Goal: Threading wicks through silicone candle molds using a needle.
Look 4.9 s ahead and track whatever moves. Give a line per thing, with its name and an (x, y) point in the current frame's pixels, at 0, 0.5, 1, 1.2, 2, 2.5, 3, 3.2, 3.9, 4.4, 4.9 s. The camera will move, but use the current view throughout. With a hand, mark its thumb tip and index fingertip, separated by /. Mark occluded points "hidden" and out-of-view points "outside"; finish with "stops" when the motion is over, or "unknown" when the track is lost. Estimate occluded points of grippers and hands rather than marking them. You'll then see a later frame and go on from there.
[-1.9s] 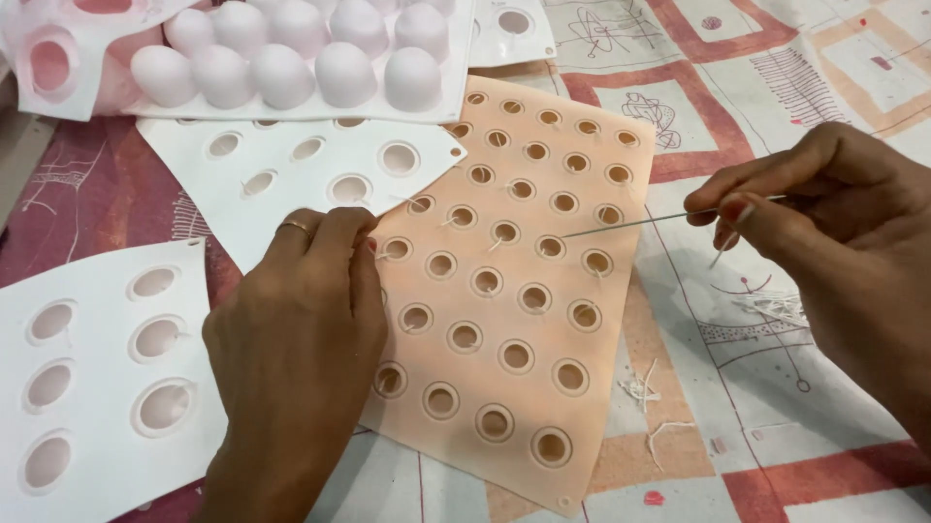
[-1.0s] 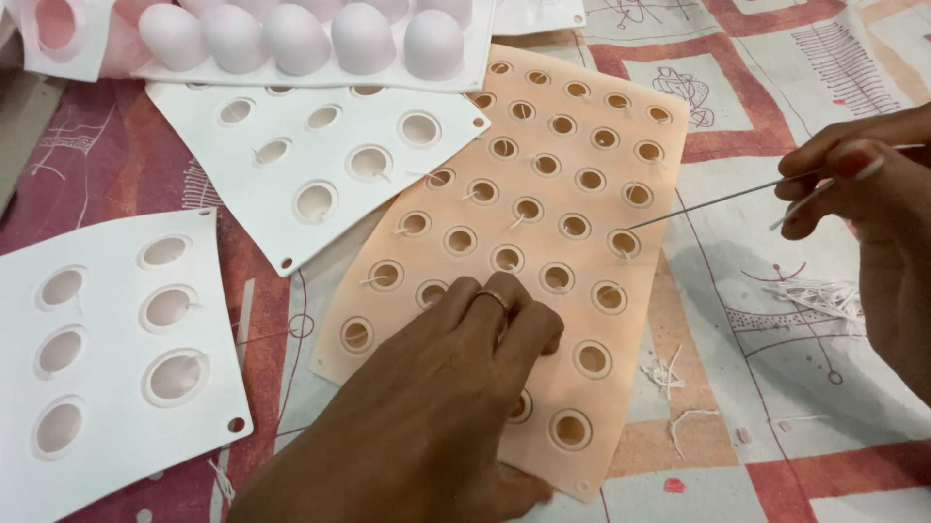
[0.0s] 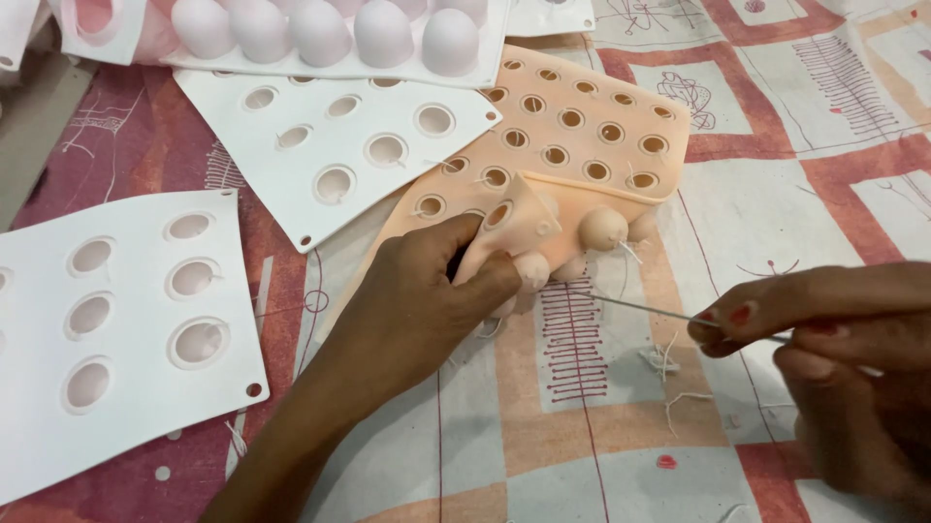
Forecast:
peach silicone mold: (538, 182) (543, 176) (545, 177) (550, 175) (555, 220) (543, 241) (538, 243) (538, 242) (535, 246) (534, 250) (529, 241)
long metal needle: (687, 318) (627, 322) (584, 320) (576, 315) (557, 310) (544, 306) (559, 314) (568, 309) (623, 260) (629, 248) (667, 214)
left hand: (519, 268)/(494, 291) (522, 265)/(496, 290) (528, 267)/(505, 266) (519, 252)/(517, 249) (528, 279)/(529, 273) (555, 287)/(553, 281) (578, 351)/(557, 289) (564, 362)/(550, 299) (559, 339)/(555, 310) (558, 324)/(562, 311) (557, 320)/(559, 310)
right hand: (793, 301)/(767, 293) (724, 364)/(714, 341) (663, 394)/(646, 367) (620, 383)/(629, 358) (615, 397)/(603, 346) (628, 330)/(629, 276) (595, 322)/(579, 302) (604, 313)/(589, 290) (632, 278)/(608, 265) (635, 268)/(614, 259) (684, 223)/(659, 230)

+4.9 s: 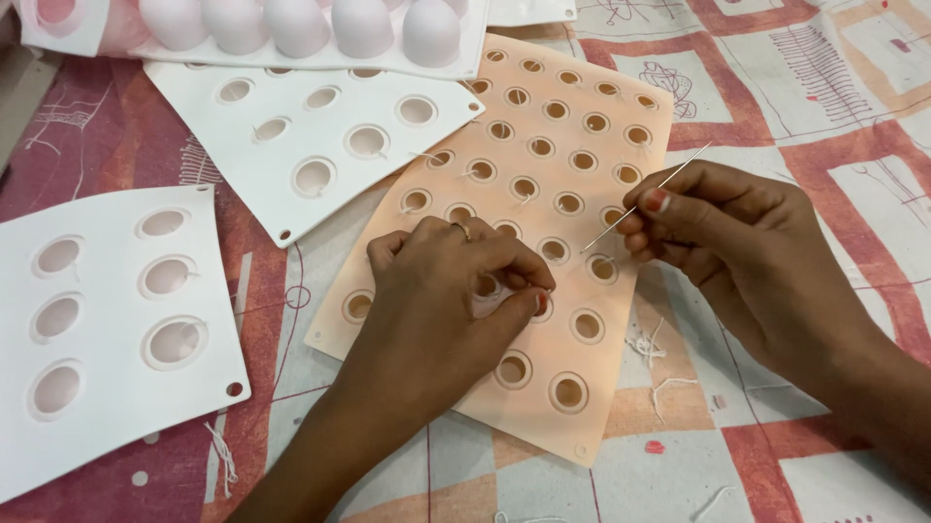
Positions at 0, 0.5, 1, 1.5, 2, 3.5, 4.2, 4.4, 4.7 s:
long metal needle: (646, 198) (639, 231) (600, 217) (468, 260) hidden (496, 368) (492, 390) (490, 396) hidden
bunch of white wicks: (813, 274) (813, 274) (813, 274) (813, 274) (659, 278) (645, 289) (745, 229) stops
left hand: (539, 304)/(541, 295) (552, 264)/(543, 249) (529, 243)/(522, 234) (458, 216)/(466, 197) (540, 249)/(556, 246) (575, 315)/(573, 315) (574, 299)/(575, 304) stops
right hand: (662, 206)/(638, 214) (644, 241)/(637, 232) (751, 185)/(727, 152) (804, 284)/(784, 213) (677, 316)/(662, 276) (663, 303)/(647, 264) (620, 319)/(612, 255) (596, 337)/(588, 273) (616, 312)/(603, 283)

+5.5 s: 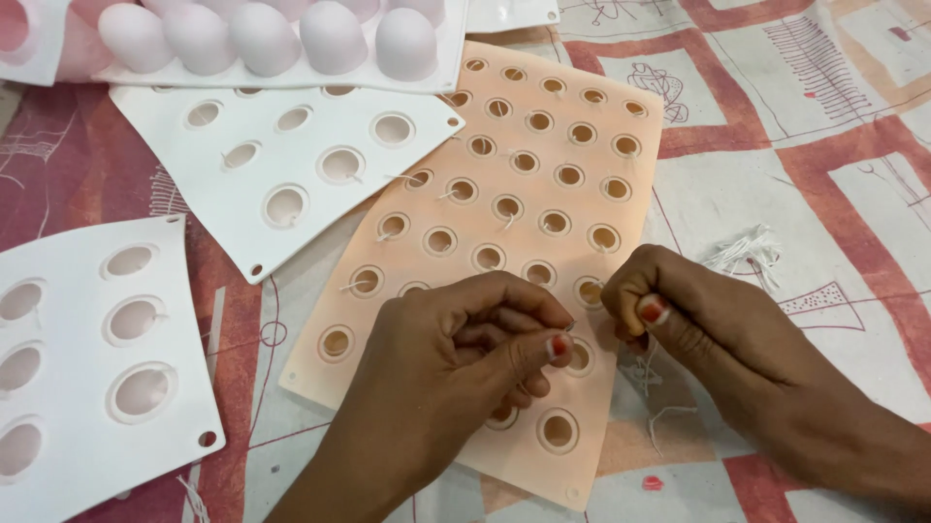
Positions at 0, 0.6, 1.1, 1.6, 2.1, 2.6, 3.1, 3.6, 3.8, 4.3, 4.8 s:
long metal needle: hidden (555, 325) (574, 308) (577, 309) (577, 314) (576, 314) (577, 315) (572, 313) (571, 316) (575, 320) (579, 324)
short white wick: (596, 325) (607, 308) (591, 303) (587, 307) (588, 311) (589, 313) (590, 312) (586, 309) (580, 313) (587, 313) (595, 312)
left hand: (552, 338)/(562, 330) (549, 325)/(571, 312) (562, 326)/(571, 307) (564, 324)/(557, 294) (572, 328)/(554, 289) (568, 335)/(554, 290) (569, 336)/(554, 295) (565, 326)/(551, 289) (568, 326)/(555, 291) (572, 336)/(565, 303) (567, 336)/(561, 304)
right hand: (643, 300)/(630, 324) (633, 313)/(605, 308) (618, 307)/(598, 292) (613, 307)/(590, 313) (608, 310)/(585, 313) (607, 312)/(586, 317) (608, 311)/(590, 319) (609, 327)/(590, 296) (611, 332)/(594, 298) (601, 334)/(587, 304) (619, 292)/(594, 285)

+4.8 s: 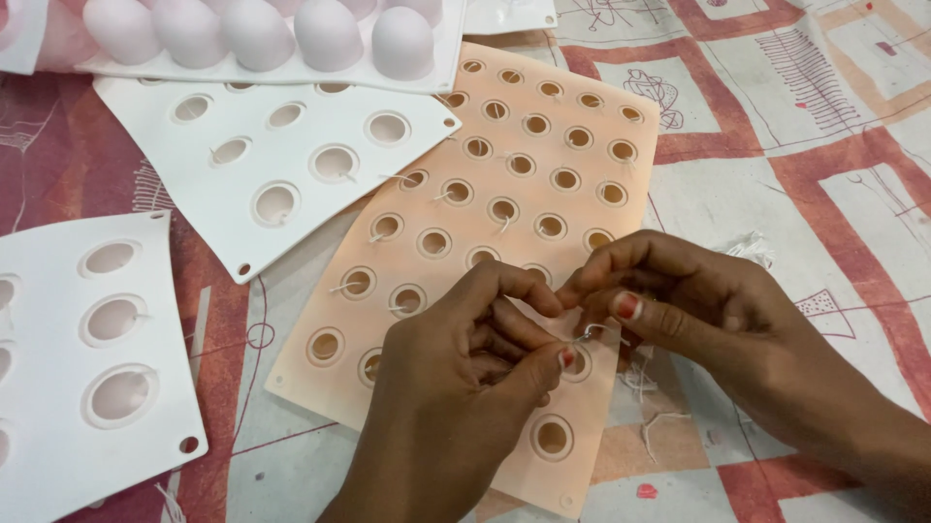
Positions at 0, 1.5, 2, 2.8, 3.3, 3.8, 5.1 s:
peach silicone mold: (490, 257) (490, 257) (490, 257) (500, 233) (500, 230) (501, 233) (502, 268)
long metal needle: (576, 340) (568, 346) (718, 190) (659, 361) (656, 362) (589, 372) hidden
short white wick: (594, 328) (582, 336) (780, 216) (755, 371) (746, 378) hidden hidden
left hand: (564, 353)/(558, 319) (560, 357)/(557, 332) (632, 385)/(545, 312) (510, 332)/(526, 318) (501, 330)/(521, 315) (505, 328)/(519, 307) (598, 383)/(584, 349)
right hand: (618, 307)/(591, 298) (606, 348)/(580, 301) (832, 196)/(827, 210) (787, 377)/(794, 348) (764, 380)/(777, 354) (643, 466)/(664, 448) (611, 399)/(598, 349)

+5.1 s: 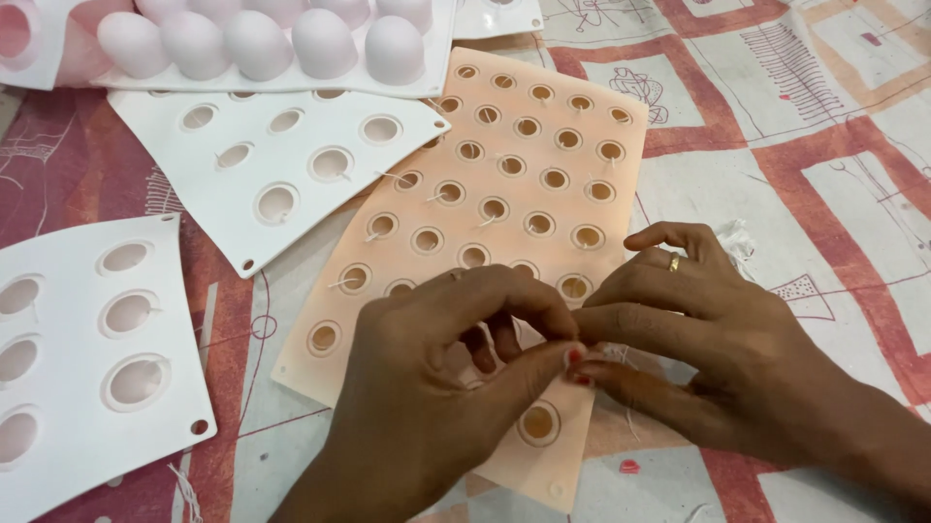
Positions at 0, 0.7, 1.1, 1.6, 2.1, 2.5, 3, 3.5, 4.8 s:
peach silicone mold: (483, 254) (484, 254) (484, 254) (483, 256) (483, 256) (479, 251) (474, 230) (497, 220) (497, 220)
long metal needle: hidden (635, 293) (640, 277) (684, 227) (661, 242) (645, 198) (631, 148) (577, 245) hidden
bunch of white wicks: (735, 243) hidden hidden hidden hidden hidden hidden hidden (639, 281)
short white wick: hidden hidden (577, 345) (567, 343) (559, 341) (559, 341) (559, 341) hidden hidden
left hand: (572, 358)/(559, 327) (575, 392)/(578, 294) (566, 362)/(567, 328) (556, 356)/(559, 343) (314, 194)/(324, 162) (330, 206)/(330, 172) (356, 227)/(353, 198) (513, 299)/(532, 257) (487, 231)/(523, 257)
right hand: (591, 378)/(577, 331) (643, 318)/(628, 290) (651, 302)/(633, 287) (691, 234)/(674, 235) (675, 236)/(665, 251) (657, 185)/(640, 208) (646, 127)/(626, 148) (607, 210)/(591, 221) (643, 299)/(616, 291)

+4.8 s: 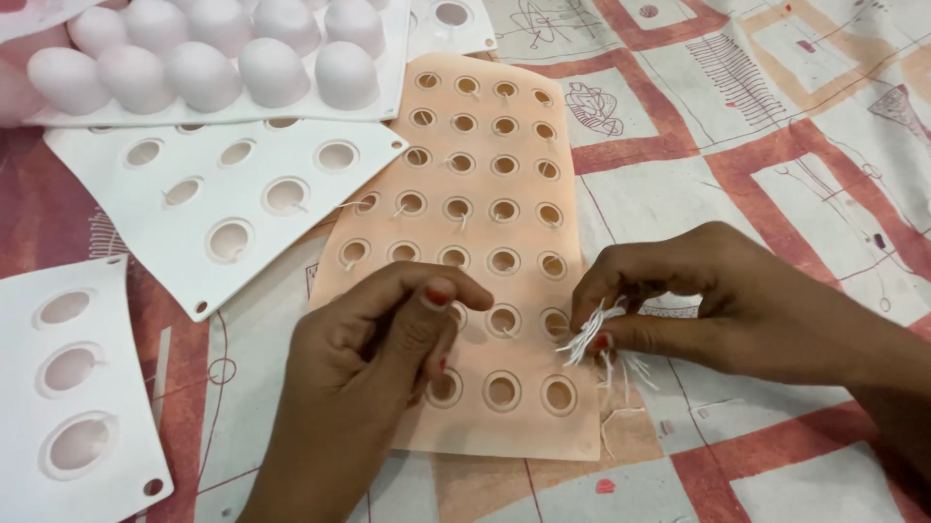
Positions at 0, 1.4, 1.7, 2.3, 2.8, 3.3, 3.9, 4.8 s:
long metal needle: hidden (459, 343) (456, 339) (460, 338) (464, 311) (497, 320) (506, 314) (516, 334)
bunch of white wicks: (594, 331) (612, 283) (646, 239) (646, 239) hidden hidden hidden hidden
short white wick: hidden (548, 325) (536, 342) (525, 335) hidden hidden (542, 306) (530, 329)
left hand: (436, 283)/(478, 303) (500, 353)/(500, 352) (501, 345)/(499, 348) (501, 343)/(500, 348) (462, 321)/(488, 286) (486, 342)/(493, 331) (494, 340)/(494, 319) (510, 358)/(502, 343)
right hand: (601, 342)/(575, 333) (620, 291)/(605, 272) (668, 235)/(632, 205) (529, 359)/(517, 315) (562, 289)/(558, 298) (571, 283)/(570, 321) (561, 310)/(529, 290) (547, 324)/(528, 324)

